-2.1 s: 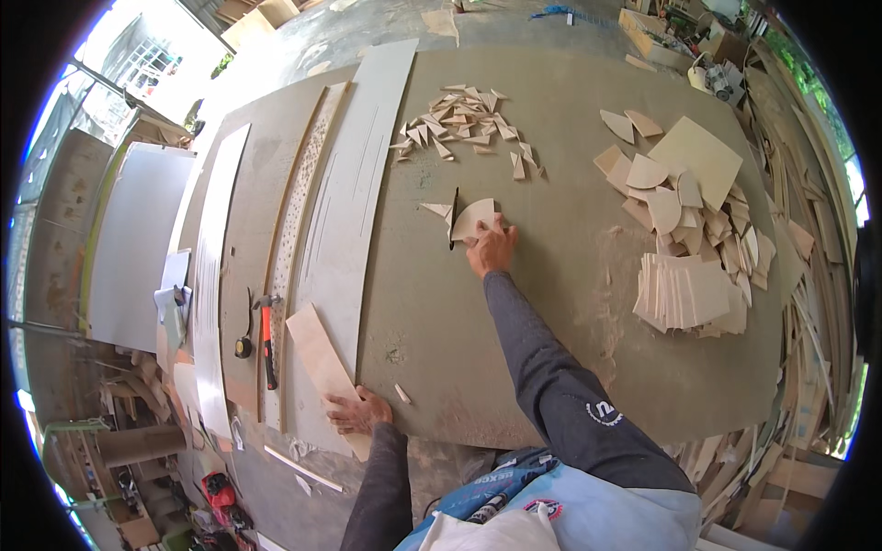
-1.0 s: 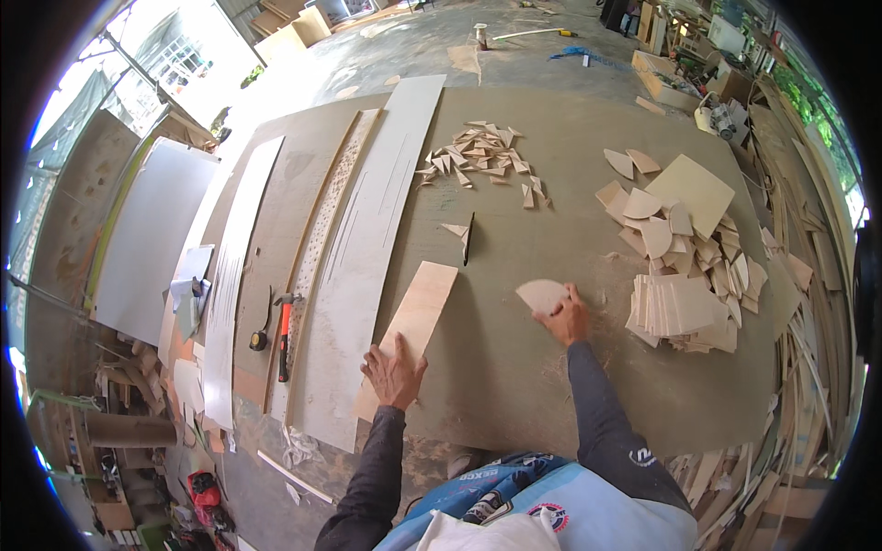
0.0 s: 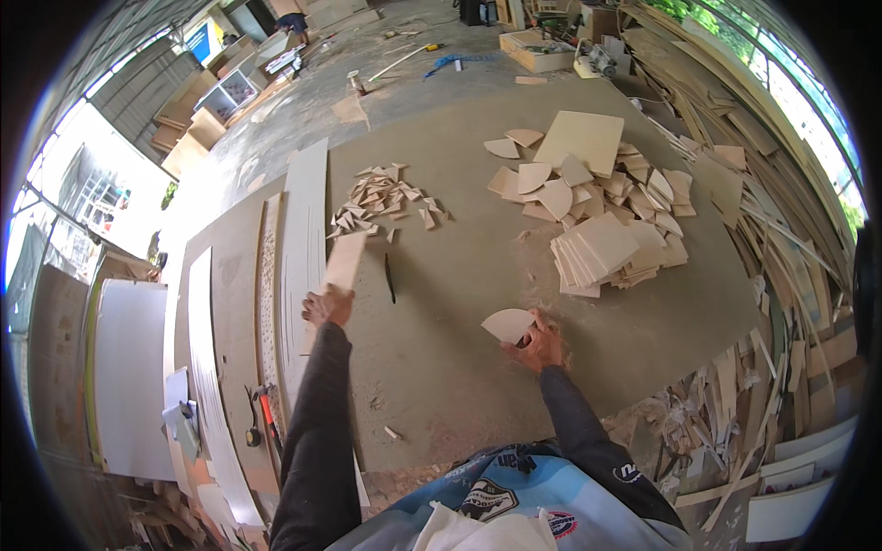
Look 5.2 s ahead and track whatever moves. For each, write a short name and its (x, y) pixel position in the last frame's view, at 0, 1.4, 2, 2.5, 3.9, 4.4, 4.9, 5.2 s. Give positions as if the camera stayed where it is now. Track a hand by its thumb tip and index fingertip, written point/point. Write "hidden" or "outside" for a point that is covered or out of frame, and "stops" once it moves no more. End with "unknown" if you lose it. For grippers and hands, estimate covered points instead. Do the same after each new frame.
long rectangular plywood strip: (339, 273) (363, 536) (343, 438) (316, 438) (325, 431) (324, 423) stops
quarter-circle plywood piece: (509, 325) (519, 322) (553, 184) (572, 142) stops
square plywood piece: (608, 241) (608, 241) (608, 241) (608, 241) (612, 223) (468, 335) (455, 329) (425, 350)
left hand: (353, 295)/(330, 288) outside (367, 480)/(343, 472) (346, 456)/(319, 460) (351, 442)/(326, 448) (350, 432)/(323, 439) stops
right hand: (501, 347)/(527, 344) (511, 349)/(531, 344) (518, 245)/(536, 254) (593, 278)/(597, 277) (604, 256)/(616, 206) (462, 369)/(478, 319) (450, 349)/(476, 341) (455, 351)/(467, 347)

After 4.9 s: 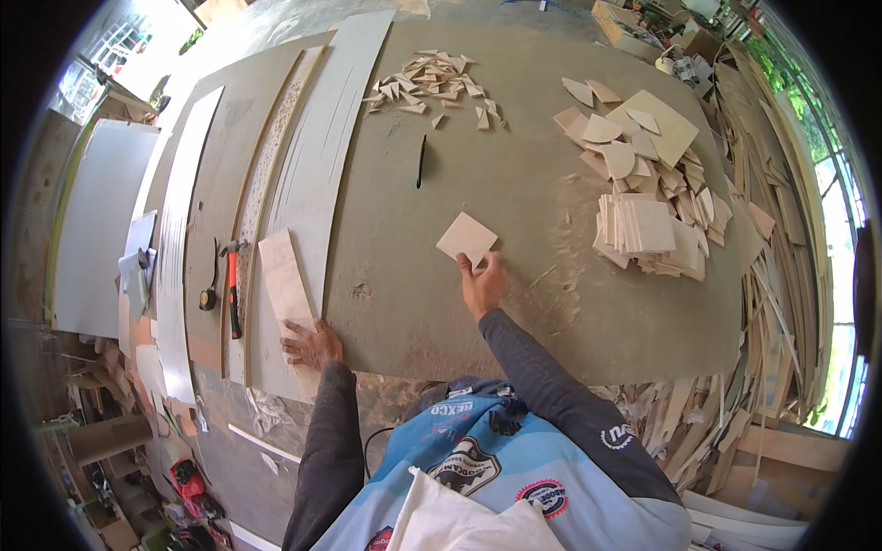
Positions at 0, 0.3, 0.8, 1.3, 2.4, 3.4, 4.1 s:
square plywood piece: (467, 240) (431, 251) (430, 246) (424, 209) (433, 205) (445, 199) (447, 198)
left hand: (316, 322)/(284, 323) (316, 324)/(283, 326) (315, 325)/(283, 328) (312, 327)/(279, 329) (332, 326)/(282, 325) (346, 319)/(292, 314) (355, 326)/(290, 312)
right hand: (455, 259)/(481, 261) (462, 263)/(474, 263) (426, 277)/(445, 245) (433, 237)/(436, 200) (442, 227)/(444, 197) (460, 215)/(454, 187) (461, 216)/(456, 186)

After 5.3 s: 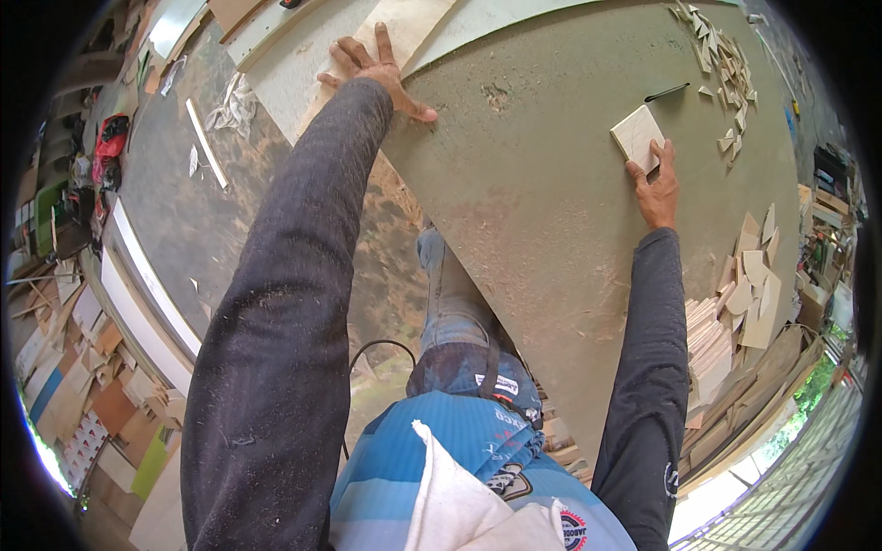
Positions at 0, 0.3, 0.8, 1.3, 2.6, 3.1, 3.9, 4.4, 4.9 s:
square plywood piece: (639, 139) (638, 140) (636, 132) (630, 125) (633, 119) stops
left hand: (430, 114)/(379, 26) (424, 117)/(374, 27) (410, 120)/(359, 29) (403, 118)/(356, 30) (400, 116)/(353, 27) unknown
right hand: (629, 160)/(652, 140) (624, 162)/(648, 142) (623, 154)/(649, 138) (615, 146)/(641, 131) (615, 137)/(643, 125) stops

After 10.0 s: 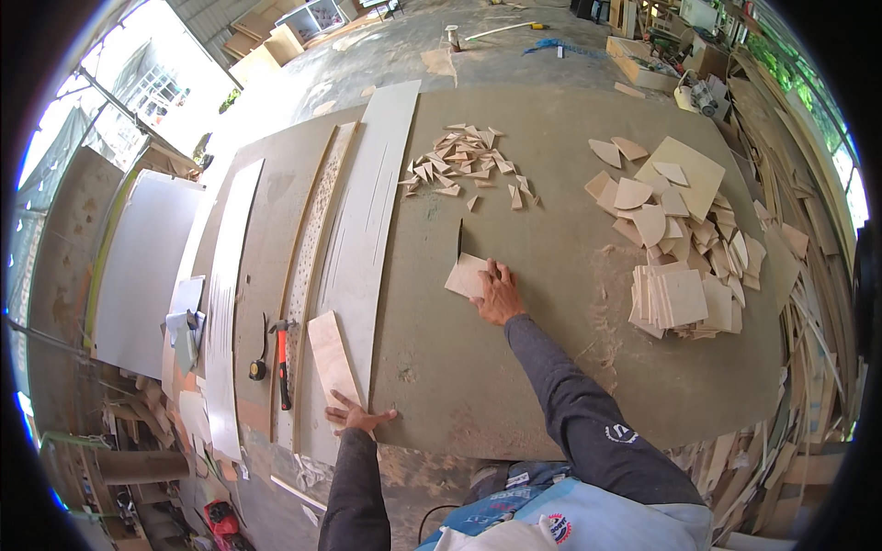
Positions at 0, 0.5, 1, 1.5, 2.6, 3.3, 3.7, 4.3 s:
square plywood piece: (469, 277) (467, 274) (468, 267) (468, 249) (472, 272) stops
right hand: (475, 301)/(482, 274) (473, 298)/(480, 272) (473, 291)/(479, 265) (474, 275)/(481, 250) (476, 299)/(480, 271) stops

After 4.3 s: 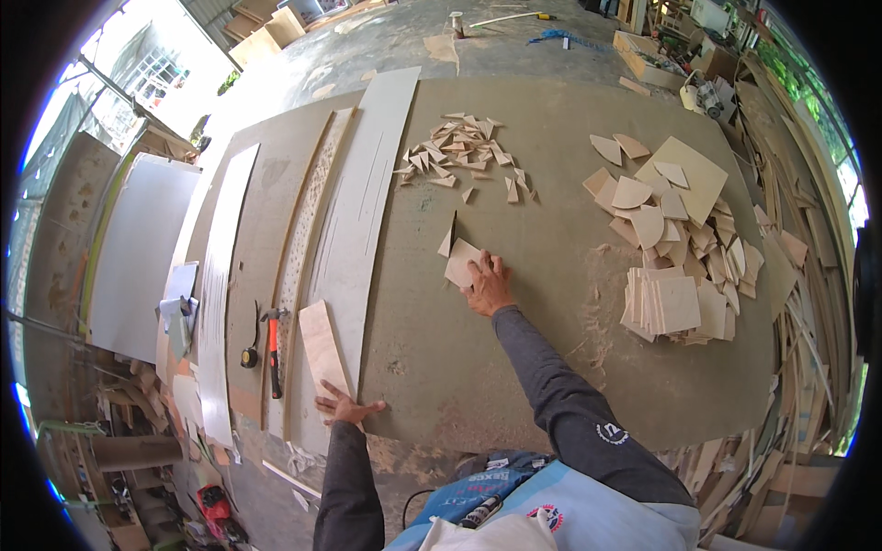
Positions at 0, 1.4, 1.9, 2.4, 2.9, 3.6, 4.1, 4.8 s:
right hand: (467, 292)/(472, 265) (470, 296)/(473, 269) (467, 292)/(473, 265) (471, 289)/(471, 266) (470, 286)/(470, 265) (470, 282)/(469, 265) (471, 276)/(470, 262) (471, 272)/(469, 259)

